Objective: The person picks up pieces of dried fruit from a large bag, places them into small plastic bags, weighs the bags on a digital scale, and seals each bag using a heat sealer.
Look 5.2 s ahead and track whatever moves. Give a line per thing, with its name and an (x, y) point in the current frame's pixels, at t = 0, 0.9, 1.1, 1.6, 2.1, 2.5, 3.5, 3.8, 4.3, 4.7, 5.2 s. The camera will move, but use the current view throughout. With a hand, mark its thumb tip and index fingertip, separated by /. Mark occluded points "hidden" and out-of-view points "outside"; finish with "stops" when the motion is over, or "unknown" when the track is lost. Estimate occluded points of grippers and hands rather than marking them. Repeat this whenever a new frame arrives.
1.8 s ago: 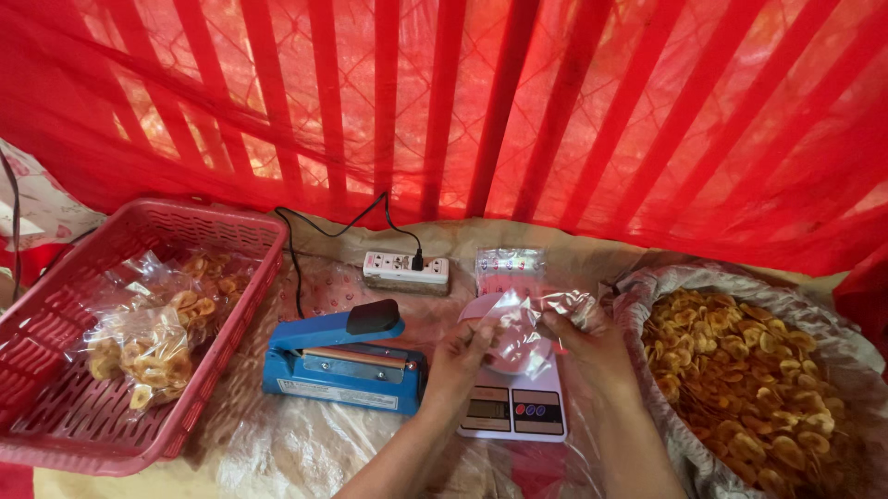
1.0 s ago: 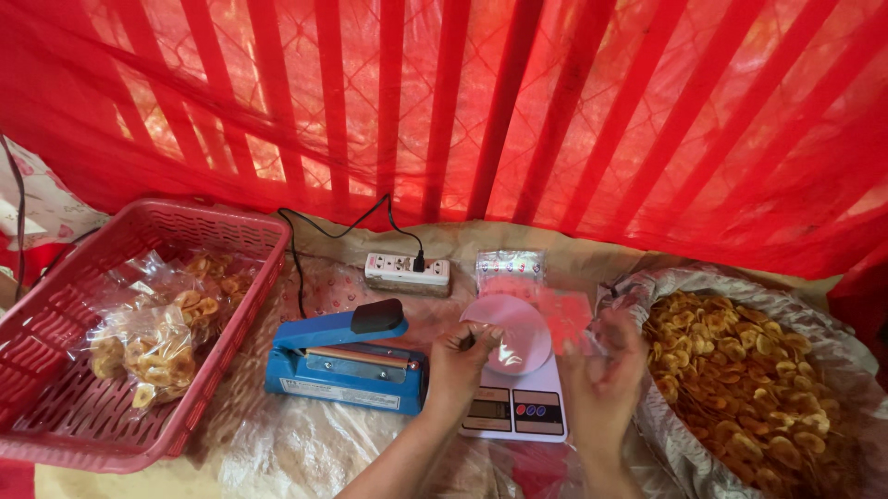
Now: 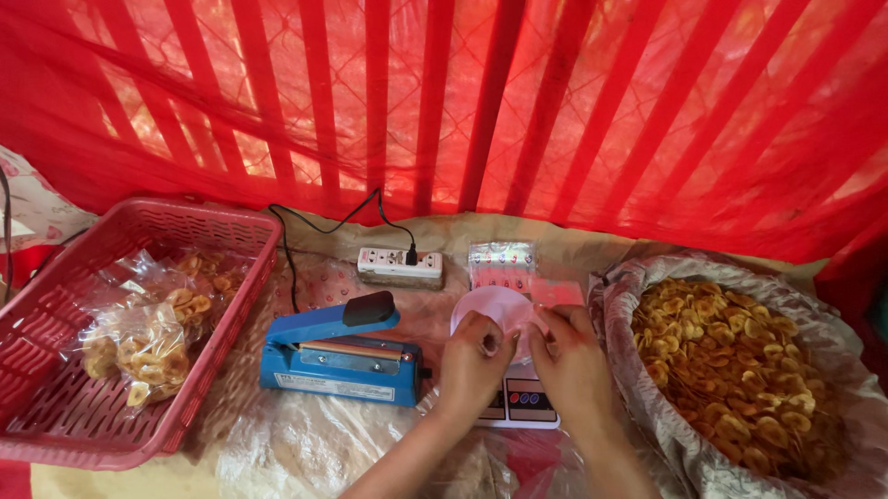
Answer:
small clear plastic bag: (515, 349) (527, 310) (526, 309) (527, 310) (530, 309) (532, 310) (527, 322) (526, 324) (531, 307) (520, 304) (522, 305)
handful of banana chips: hidden hidden hidden hidden hidden (659, 354) (546, 284) (547, 297) hidden hidden hidden
left hand: (514, 335)/(495, 344) (514, 307)/(527, 292) (515, 306)/(528, 290) (518, 311)/(533, 280) (522, 314)/(538, 280) (524, 314)/(541, 281) (530, 319)/(531, 284) (529, 320)/(532, 283) (531, 312)/(530, 274) (519, 305)/(518, 267) (520, 308)/(519, 270)
right hand: (531, 332)/(539, 310) (651, 333)/(664, 330) (652, 369)/(660, 328) (657, 373)/(652, 345) (669, 361)/(666, 345) (658, 366)/(649, 343) (542, 284)/(542, 271) (540, 302)/(541, 289) (578, 277)/(571, 271) (677, 339)/(707, 334) (677, 381)/(678, 347)

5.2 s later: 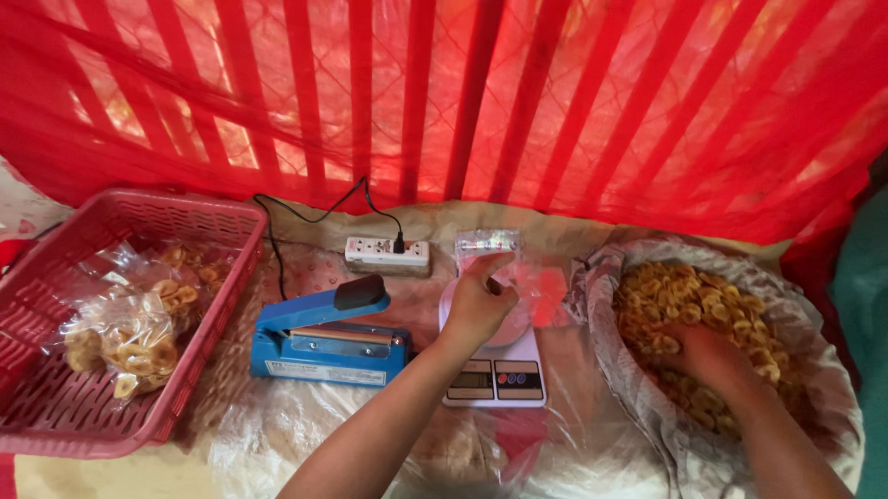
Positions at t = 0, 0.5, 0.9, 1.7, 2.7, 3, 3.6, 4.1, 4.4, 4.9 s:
small clear plastic bag: (513, 291) (516, 292) (520, 296) (523, 303) (521, 298) (508, 288) (495, 299) (493, 307) stops
handful of banana chips: hidden hidden (662, 310) (534, 282) hidden hidden hidden hidden hidden hidden
left hand: (512, 294)/(510, 257) (515, 296)/(514, 258) (519, 296)/(520, 259) (530, 298)/(524, 263) (523, 295)/(521, 259) (510, 289)/(508, 252) (499, 300)/(503, 270) (484, 300)/(492, 278) (491, 303)/(498, 274) (494, 301)/(503, 281)
right hand: (661, 362)/(661, 330) (642, 351)/(638, 328) (662, 310)/(663, 304) (535, 287)/(532, 272) (592, 268)/(589, 254) (635, 371)/(632, 323) (645, 357)/(635, 318) (642, 354)/(637, 327) (637, 353)/(634, 326) (637, 355)/(640, 322)

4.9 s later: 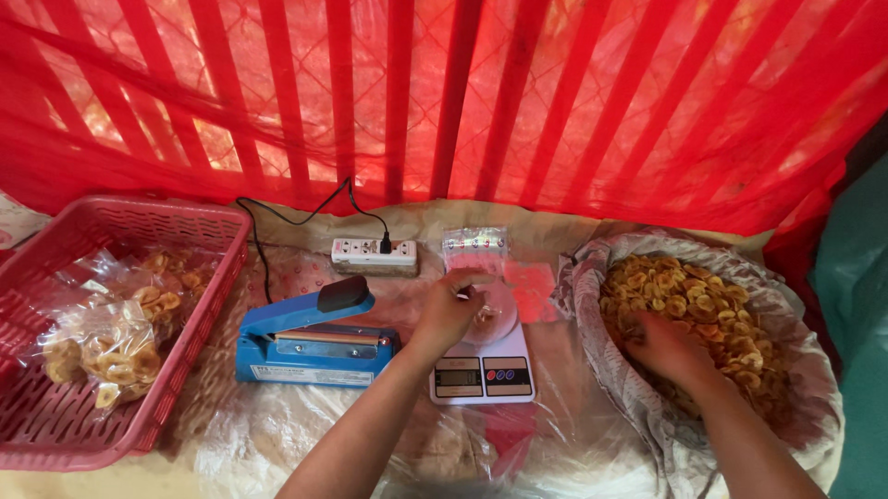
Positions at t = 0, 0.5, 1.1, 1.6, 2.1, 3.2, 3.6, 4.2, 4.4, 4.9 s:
handful of banana chips: hidden hidden (660, 305) (525, 265) (504, 277) hidden hidden hidden hidden hidden
left hand: (483, 299)/(491, 278) (483, 297)/(490, 273) (486, 298)/(491, 271) (495, 302)/(495, 271) (490, 297)/(486, 268) (489, 305)/(484, 271) (491, 297)/(486, 268) (484, 301)/(481, 264) (486, 297)/(485, 265) (492, 303)/(491, 273)
right hand: (626, 348)/(630, 315) (617, 339)/(620, 310) (658, 309)/(659, 286) (537, 269)/(534, 244) (506, 283)/(502, 258) (497, 280)/(483, 253) (508, 268)/(508, 247) (633, 342)/(625, 318) (640, 325)/(635, 311) (601, 286)/(599, 281)

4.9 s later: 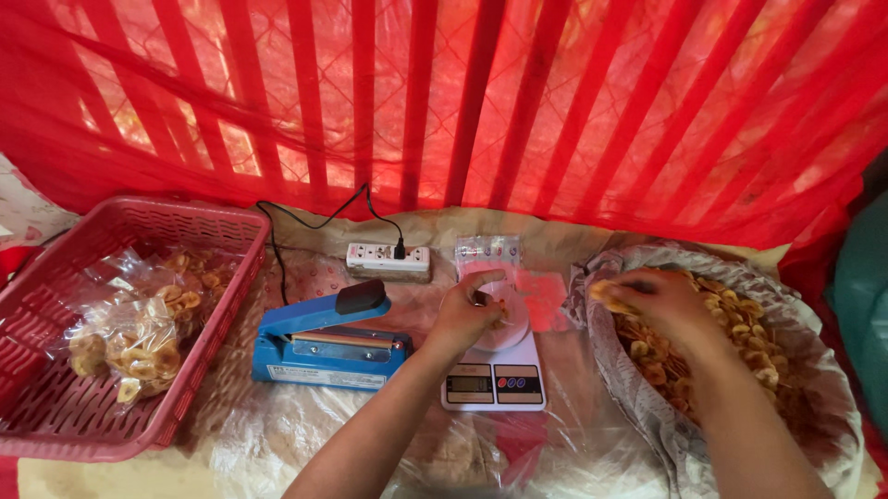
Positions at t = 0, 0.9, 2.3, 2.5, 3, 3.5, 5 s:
handful of banana chips: (608, 294) (502, 290) hidden hidden hidden hidden hidden
left hand: (503, 307)/(502, 277) (498, 307)/(497, 270) (471, 371)/(483, 335) (465, 368)/(481, 336) (459, 347)/(466, 331) (481, 368)/(490, 336) (507, 265)/(515, 265)
right hand: (613, 291)/(610, 287) (508, 278)/(501, 268) (536, 336)/(522, 317) (541, 357)/(524, 336) (584, 362)/(577, 336) (646, 353)/(648, 329) (546, 282)/(537, 273)

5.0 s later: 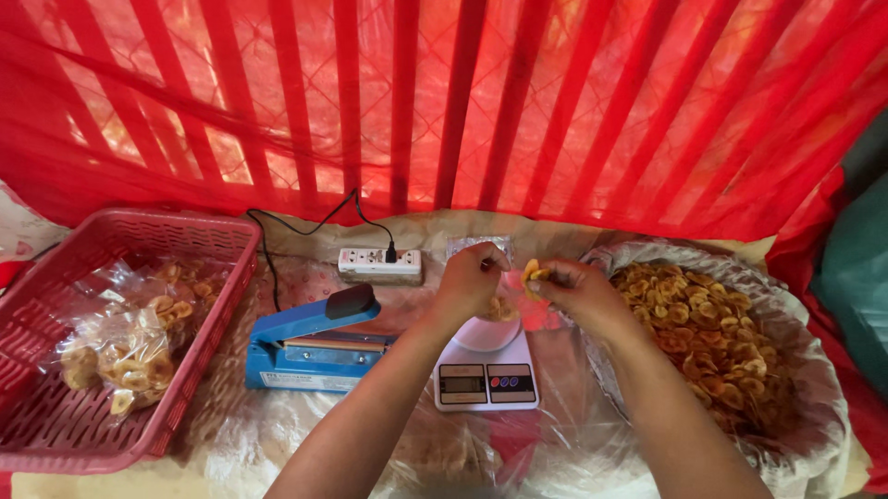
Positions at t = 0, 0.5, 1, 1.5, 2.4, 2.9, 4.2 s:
small clear plastic bag: (497, 295) (493, 303) (496, 306) (492, 308) (480, 321) (482, 317) (522, 319)
handful of banana chips: (533, 277) (525, 281) (519, 268) (501, 296) hidden hidden hidden
left hand: (495, 266)/(503, 266) (481, 281)/(493, 286) (479, 290)/(495, 274) (476, 295)/(491, 281) (466, 335)/(483, 329) (454, 341)/(477, 326) (499, 304)/(495, 290)
right hand: (533, 282)/(525, 274) (528, 295)/(525, 276) (518, 279)/(515, 264) (504, 301)/(497, 283) (517, 350)/(506, 336) (694, 303)/(692, 277) (551, 299)/(553, 288)

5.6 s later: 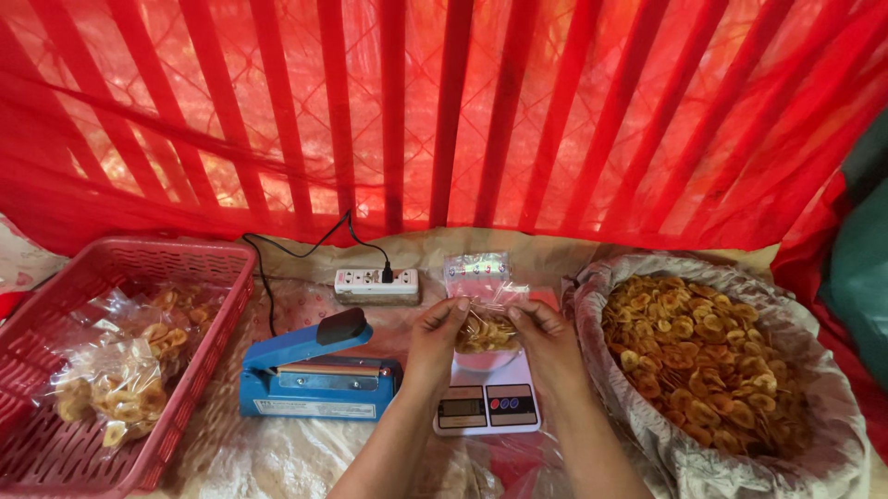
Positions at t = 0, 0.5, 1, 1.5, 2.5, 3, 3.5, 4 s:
small clear plastic bag: (487, 326) (491, 317) (489, 327) (487, 339) (488, 360) (487, 345) (484, 354) (485, 357)
left hand: (463, 304)/(475, 304) (475, 314)/(477, 302) (465, 307)/(480, 307) (459, 306)/(475, 301) (486, 360)/(486, 338) (461, 326)/(477, 329) (451, 326)/(464, 325) (449, 333)/(459, 325)
right hand: (515, 311)/(508, 305) (518, 301)/(513, 295) (520, 306)/(511, 300) (512, 323)/(504, 311) (515, 334)/(507, 328) (527, 332)/(518, 312) (509, 342)/(503, 335) (516, 340)/(506, 336)

